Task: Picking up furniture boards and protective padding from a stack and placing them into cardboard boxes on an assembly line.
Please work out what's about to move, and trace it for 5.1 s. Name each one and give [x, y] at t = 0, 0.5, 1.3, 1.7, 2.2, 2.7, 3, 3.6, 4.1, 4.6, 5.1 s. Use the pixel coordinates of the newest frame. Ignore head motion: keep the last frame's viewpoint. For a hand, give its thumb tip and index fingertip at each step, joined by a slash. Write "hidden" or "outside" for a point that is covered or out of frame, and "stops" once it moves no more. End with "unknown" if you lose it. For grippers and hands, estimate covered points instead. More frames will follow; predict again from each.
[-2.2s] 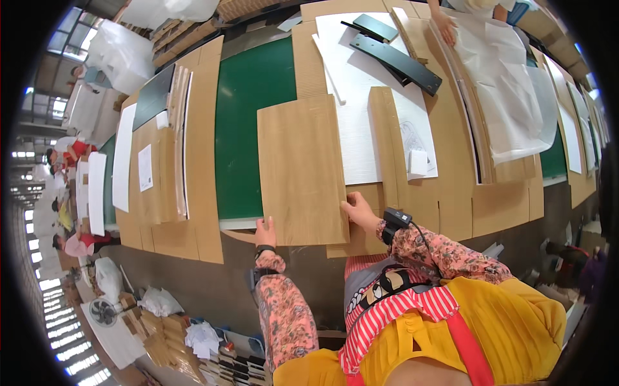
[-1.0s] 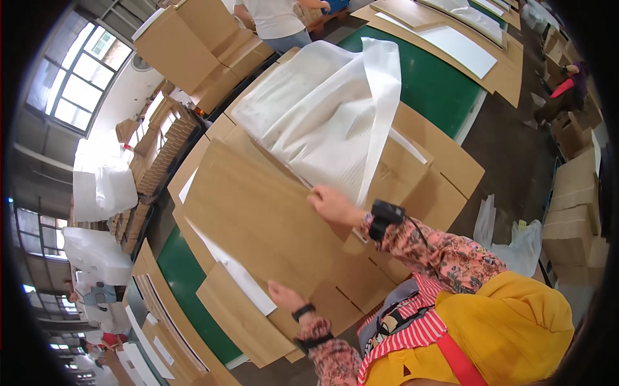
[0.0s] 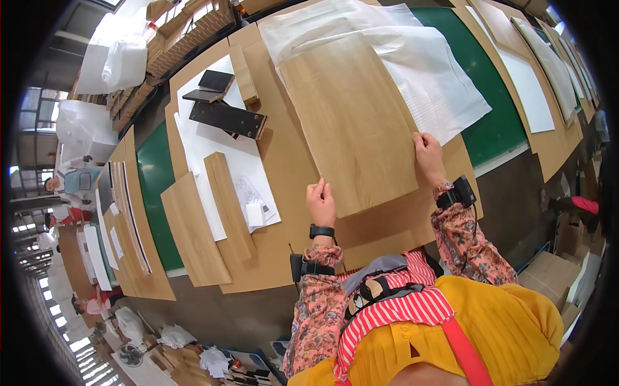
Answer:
wide oak-coloured board: [350, 125] [356, 124] [363, 119] [383, 104] [373, 118] [354, 125] stops
long black board with holes: [228, 119] [228, 119] [228, 119] [228, 119] [228, 119] [228, 119] [223, 116] [264, 82] [328, 39] [329, 43] [326, 44]
left hand: [327, 185]/[323, 178] [333, 189]/[325, 180] [347, 189]/[340, 178] [357, 190]/[350, 173] [354, 198]/[343, 179] [339, 195]/[333, 181] [312, 217]/[314, 210] [291, 199]/[294, 192] [282, 115]/[279, 108] [275, 69]/[269, 65] [279, 70]/[273, 69]
right hand: [415, 135]/[417, 142] [418, 143]/[421, 135] [429, 140]/[432, 133] [438, 137]/[438, 132] [433, 143]/[433, 136] [408, 125]/[404, 107] [241, 136]/[240, 111] [295, 83]/[272, 55] [364, 39]/[338, 20] [371, 29]/[375, 23] [374, 29]/[375, 23]

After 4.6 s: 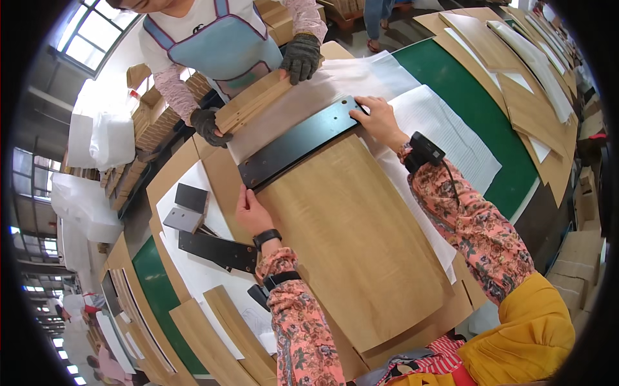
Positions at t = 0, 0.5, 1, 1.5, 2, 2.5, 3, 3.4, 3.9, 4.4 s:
wide oak-coloured board: [208, 345] [208, 345] [208, 345] [208, 345] [208, 345] [208, 345] [208, 345] [219, 340] [212, 366] outside
long black board with holes: [302, 142] [299, 146] [299, 144] [285, 156] stops
left hand: [248, 193]/[240, 187] [253, 195]/[246, 192] [258, 202]/[249, 197] [263, 346]/[257, 344] [210, 308]/[204, 306] [277, 358]/[246, 360] [281, 356]/[256, 353] [237, 382]/[245, 379] outside outside
right hand: [349, 114]/[351, 102] [351, 113]/[351, 103] [354, 104]/[354, 95] [291, 318]/[281, 312] [307, 319]/[290, 301] [310, 315]/[292, 297] [314, 306]/[294, 290] [306, 315]/[287, 298] [219, 374]/[221, 369] outside

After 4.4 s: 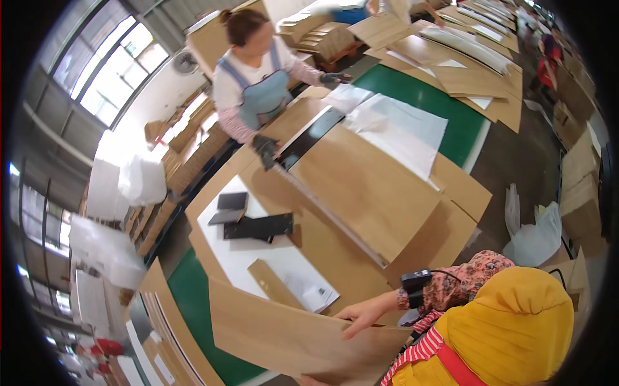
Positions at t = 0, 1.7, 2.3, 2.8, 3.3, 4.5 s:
wide oak-coloured board: [300, 343] [325, 304] [346, 226] [353, 191] [351, 197] [357, 197]
thin white foam wrapping sheet: [397, 127] [376, 138] [298, 122] stops
left hand: [307, 372]/[305, 369] [335, 348]/[330, 345] [331, 288]/[337, 282] [339, 223]/[333, 224] [335, 228]/[330, 229] [365, 280]/[348, 283]
right hand: [345, 336]/[327, 331] [416, 139]/[417, 138] [385, 189]/[376, 192] [381, 159]/[378, 156] [377, 166]/[376, 158] [411, 190]/[405, 174]

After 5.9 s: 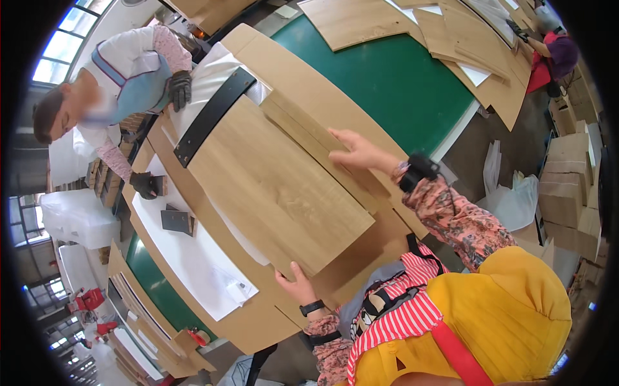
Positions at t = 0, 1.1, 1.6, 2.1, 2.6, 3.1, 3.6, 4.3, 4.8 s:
bunch of narrow oak-coloured boards: [324, 150] [333, 153] [338, 141] [319, 158] stops
small white foam block: [235, 293] [235, 293] [235, 293] [240, 287] [221, 228] [245, 110] [258, 98] stops
printed instruction sheet: [225, 283] [225, 283] [225, 283] [225, 283] [225, 285] [219, 304] [247, 225] [283, 177] [283, 177]
left hand: [292, 265]/[274, 266] [294, 267]/[281, 266] [250, 290]/[242, 297] [244, 285]/[240, 293] [241, 286]/[232, 299] [232, 295]/[233, 298] [262, 239]/[244, 231] [334, 252]/[327, 247] [378, 280]/[376, 275]
right hand: [333, 153]/[331, 128] [314, 139]/[315, 124] [316, 124]/[320, 107] [242, 289]/[237, 283] [232, 221]/[227, 207] [258, 96]/[261, 90] [268, 89]/[265, 87] [386, 274]/[386, 271] [394, 276]/[392, 271]

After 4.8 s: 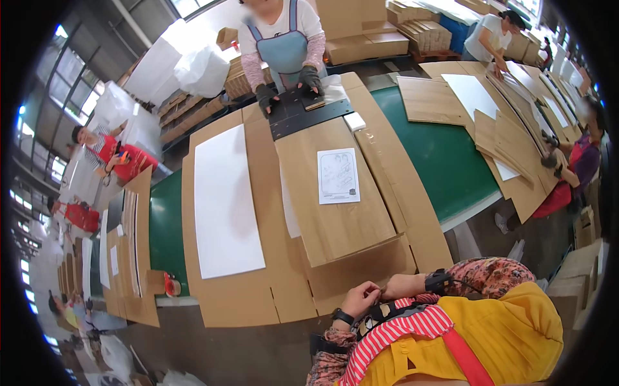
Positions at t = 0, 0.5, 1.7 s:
left hand: [379, 292]/[378, 290] [375, 314]/[376, 310] outside
right hand: [391, 300]/[391, 296] [359, 182]/[355, 181] outside

